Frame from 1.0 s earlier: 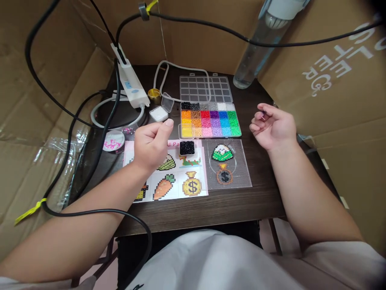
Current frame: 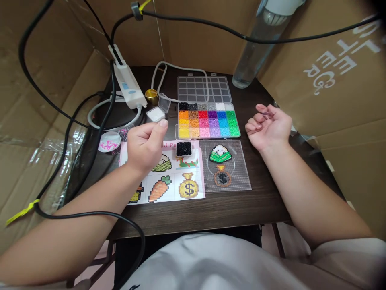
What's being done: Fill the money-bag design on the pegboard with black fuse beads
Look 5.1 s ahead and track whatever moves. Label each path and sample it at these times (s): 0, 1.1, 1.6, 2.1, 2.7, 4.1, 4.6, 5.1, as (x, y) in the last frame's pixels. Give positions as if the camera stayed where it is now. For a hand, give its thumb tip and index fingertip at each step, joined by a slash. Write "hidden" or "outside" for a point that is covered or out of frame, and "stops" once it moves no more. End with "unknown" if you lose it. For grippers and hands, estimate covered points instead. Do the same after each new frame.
pink tweezers: (265, 116) (280, 105) (274, 105) (273, 107) (255, 103) (216, 100) (219, 100) (224, 100)
right hand: (268, 101)/(263, 108) (278, 100)/(285, 93) (271, 101)/(277, 97) (282, 91)/(273, 107) (275, 89)/(259, 98) (211, 99)/(209, 97) (215, 98)/(212, 98) (216, 98)/(215, 98)

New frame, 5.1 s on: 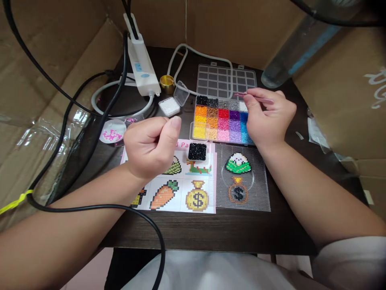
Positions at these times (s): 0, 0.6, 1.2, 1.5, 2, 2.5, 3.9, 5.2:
pink tweezers: (256, 98) (251, 98) (239, 101) (239, 101) (240, 101) (239, 102) (284, 147) (238, 101)
left hand: (179, 122)/(164, 151) (174, 127)/(158, 151) (173, 127)/(159, 150) (174, 128)/(160, 151) (174, 128)/(161, 152) (176, 128)/(162, 151) (180, 125)/(166, 150) (174, 123)/(159, 146)
right hand: (246, 94)/(243, 94) (242, 95)/(238, 95) (233, 99)/(229, 99) (232, 100)/(228, 100) (234, 99)/(229, 99) (232, 100)/(228, 101) (282, 145)/(278, 145) (231, 100)/(228, 101)

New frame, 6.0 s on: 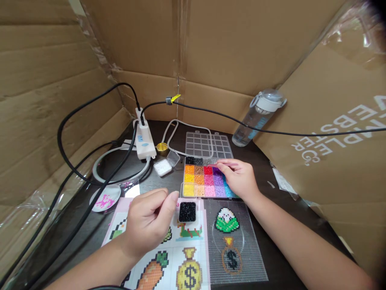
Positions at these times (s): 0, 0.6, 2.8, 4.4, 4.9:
pink tweezers: (224, 164) (279, 202) (274, 245) (270, 251) (271, 247)
left hand: (173, 194)/(161, 220) (180, 195)/(166, 220) (178, 193)/(171, 214) (180, 193)/(169, 217) (182, 196)/(170, 219)
right hand: (218, 164)/(216, 164) (273, 201)/(269, 198) (278, 245)/(273, 242) (264, 250)/(260, 251) (265, 250)/(260, 248)

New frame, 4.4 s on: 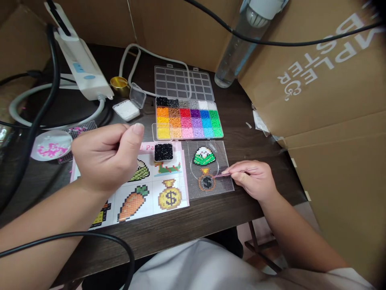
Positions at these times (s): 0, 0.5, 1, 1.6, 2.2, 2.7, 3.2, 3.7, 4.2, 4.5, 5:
pink tweezers: (234, 172) (235, 170) (222, 110) (200, 100) (199, 102) (200, 102) (199, 102) (199, 102) (200, 99) (229, 86) (245, 178)
left hand: (137, 129)/(130, 156) (139, 131)/(131, 158) (132, 133)/(117, 161) (131, 132)/(112, 158) (132, 134)/(115, 160) (133, 133)/(113, 159) (133, 133)/(113, 160) (133, 134)/(113, 161) (133, 133)/(113, 160) (136, 133)/(120, 161) (142, 134)/(122, 162)
right hand: (229, 173)/(226, 174) (230, 173)/(226, 173) (225, 108)/(220, 110) (194, 97)/(191, 99) (194, 98)/(191, 100) (194, 98)/(191, 99) (194, 99)/(190, 100) (194, 98)/(189, 101) (195, 96)/(192, 98) (221, 80)/(220, 83) (238, 176)/(235, 176)

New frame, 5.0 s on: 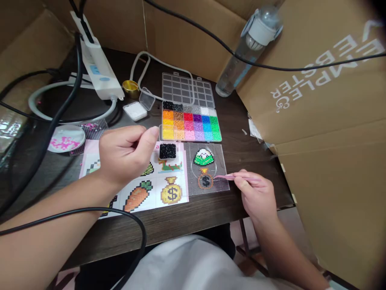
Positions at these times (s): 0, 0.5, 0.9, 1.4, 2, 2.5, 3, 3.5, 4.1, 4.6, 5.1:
pink tweezers: (240, 178) (235, 182) (235, 183) (235, 182) (255, 122) (241, 121) (248, 116) (247, 116) (241, 116) (207, 99) (204, 107)
left hand: (155, 133)/(136, 156) (155, 133)/(139, 156) (156, 133)/(140, 156) (156, 134)/(138, 156) (157, 133)/(134, 156) (156, 132)/(135, 156) (159, 136)/(138, 159) (160, 138)/(133, 159) (153, 135)/(127, 157) (151, 135)/(124, 156) (154, 137)/(130, 156)
right hand: (234, 176)/(232, 177) (231, 182)/(227, 179) (230, 183)/(225, 180) (232, 182)/(230, 179) (263, 115)/(260, 118) (247, 117)/(245, 121) (260, 115)/(256, 114) (260, 112)/(253, 112) (243, 111)/(238, 113) (200, 96)/(196, 101) (198, 104)/(194, 106)

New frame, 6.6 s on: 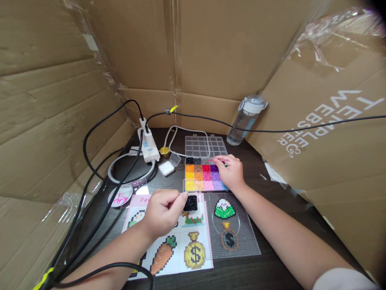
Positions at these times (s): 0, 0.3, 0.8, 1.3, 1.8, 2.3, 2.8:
pink tweezers: (220, 160) (219, 161) (219, 161) (219, 161) (220, 161) (224, 159) (270, 223)
left hand: (185, 193)/(168, 210) (185, 193)/(168, 211) (186, 194)/(168, 212) (186, 194)/(169, 212) (186, 194)/(169, 212) (188, 195)/(169, 213) (192, 197)/(172, 216)
right hand: (215, 159)/(212, 161) (215, 159)/(211, 162) (214, 159)/(210, 161) (214, 158)/(210, 160) (214, 159)/(210, 160) (221, 156)/(218, 158) (269, 223)/(266, 222)

